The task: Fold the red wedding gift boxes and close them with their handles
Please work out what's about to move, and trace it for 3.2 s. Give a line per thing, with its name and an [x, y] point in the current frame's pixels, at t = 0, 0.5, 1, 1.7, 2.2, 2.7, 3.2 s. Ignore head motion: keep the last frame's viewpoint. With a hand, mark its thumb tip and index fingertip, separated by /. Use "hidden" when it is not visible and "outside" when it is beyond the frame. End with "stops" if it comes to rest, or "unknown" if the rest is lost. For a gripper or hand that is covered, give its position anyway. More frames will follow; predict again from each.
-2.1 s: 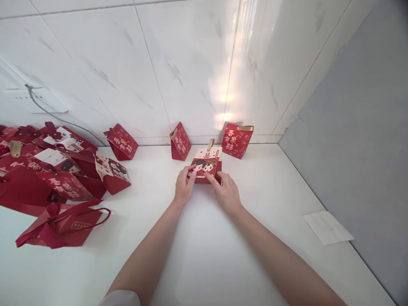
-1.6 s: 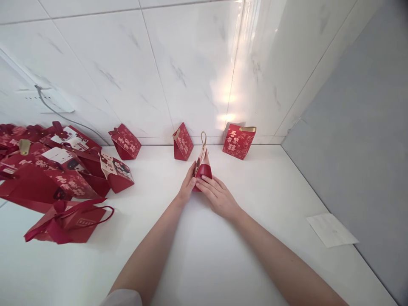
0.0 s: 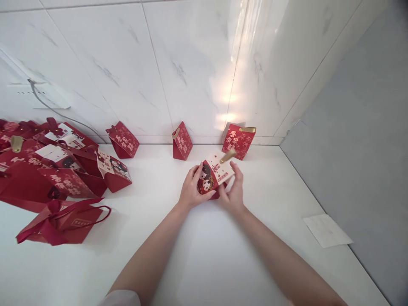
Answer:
red and white gift box with cartoon couple and gold handle: [213, 175] [208, 180] [202, 166] [205, 170] [206, 166] [202, 172] [201, 183]
left hand: [213, 190]/[203, 163] [202, 179]/[207, 168] [190, 172]/[188, 169] [193, 169]/[197, 170] [191, 169]/[196, 165] [188, 171]/[192, 169] [194, 173]/[197, 167]
right hand: [221, 180]/[235, 162] [210, 186]/[218, 164] [216, 178]/[223, 165] [218, 176]/[216, 169] [207, 187]/[214, 166] [210, 185]/[211, 169] [213, 172]/[209, 167]

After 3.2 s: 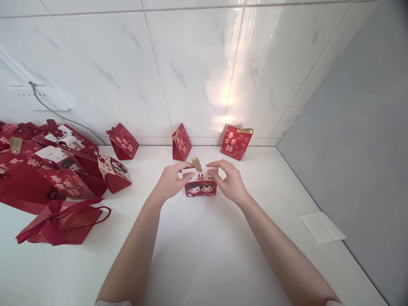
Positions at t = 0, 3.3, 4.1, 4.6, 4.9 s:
red and white gift box with cartoon couple and gold handle: [201, 183] [195, 209] [197, 192] [200, 192] [202, 192]
left hand: [194, 173]/[197, 167] [196, 192]/[189, 198] [189, 181]/[192, 183] unknown

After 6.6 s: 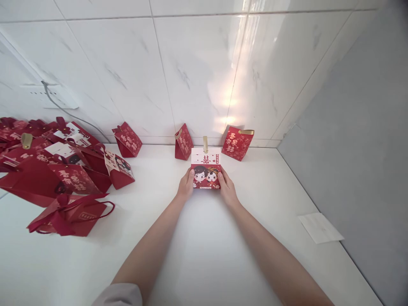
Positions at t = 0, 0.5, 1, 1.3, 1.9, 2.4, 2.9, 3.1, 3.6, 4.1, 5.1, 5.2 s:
red and white gift box with cartoon couple and gold handle: [206, 168] [206, 168] [206, 169] [202, 168] [206, 171] [207, 171] [206, 171] [206, 172] [206, 171] [203, 166] [211, 179] [210, 179]
left hand: [193, 170]/[198, 168] [193, 170]/[198, 169] [193, 170]/[198, 169] [187, 166]/[189, 160] [196, 172]/[203, 170] [193, 170]/[202, 173] [193, 170]/[202, 172] [193, 170]/[202, 172] [190, 169]/[201, 173] [195, 172]/[194, 160] [211, 188]/[209, 167] [208, 179]/[209, 168]
right hand: [220, 173]/[218, 165] [220, 173]/[219, 165] [219, 173]/[219, 165] [205, 188]/[214, 165] [215, 176]/[210, 175] [214, 176]/[210, 175] [213, 177]/[211, 171] [212, 177]/[211, 171] [212, 177]/[212, 170] [213, 184]/[211, 167] [220, 182]/[223, 163] [218, 176]/[217, 160]

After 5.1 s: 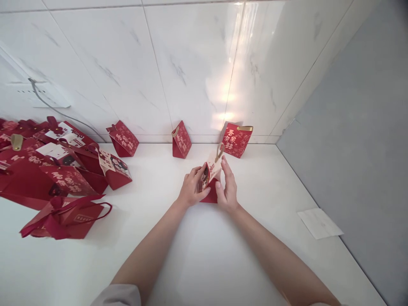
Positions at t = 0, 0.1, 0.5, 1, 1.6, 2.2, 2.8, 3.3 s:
red and white gift box with cartoon couple and gold handle: [210, 178] [208, 177] [222, 185] [233, 230] [232, 233] [222, 179] [204, 201] [196, 209]
left hand: [210, 187]/[207, 165] [207, 177]/[207, 166] [218, 181]/[218, 181] [223, 215]/[230, 209] [224, 217]/[232, 210] [218, 214]/[208, 160] [203, 207]/[200, 183] [198, 182]/[194, 195]
right hand: [219, 180]/[221, 161] [216, 174]/[215, 158] [233, 166]/[234, 144] [262, 195]/[245, 160] [263, 197]/[250, 158] [263, 182]/[251, 150] [222, 190]/[207, 188] [210, 220]/[198, 227]

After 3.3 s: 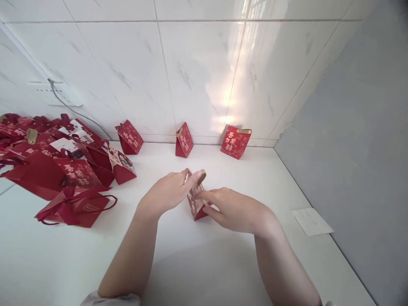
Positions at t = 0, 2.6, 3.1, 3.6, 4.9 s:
red floral gift box with gold lettering and gold handle: [235, 142] [235, 142] [235, 142] [236, 144] [206, 174]
right hand: [210, 208]/[199, 214] [169, 229]/[166, 235] [195, 182]/[191, 176] [235, 150]/[254, 142] [213, 186]/[212, 173]

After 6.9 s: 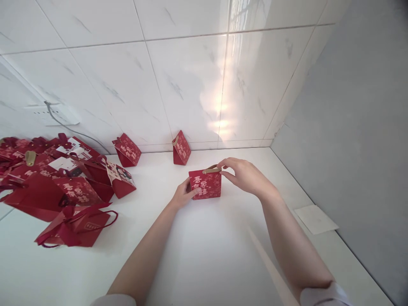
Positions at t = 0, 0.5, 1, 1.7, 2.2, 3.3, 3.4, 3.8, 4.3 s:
left hand: [201, 188]/[199, 179] [204, 194]/[202, 182] [205, 179]/[205, 172] [208, 178]/[207, 182] [205, 178]/[206, 183] [206, 183]/[204, 187] [208, 184]/[206, 186] [210, 181]/[206, 188] [207, 177]/[206, 181]
right hand: [224, 171]/[217, 171] [223, 167]/[216, 166] [220, 175]/[212, 176] [214, 178]/[216, 179] [218, 175]/[212, 179] [228, 177]/[227, 180] [228, 176]/[226, 177] [222, 169]/[218, 170] [214, 176]/[209, 169]

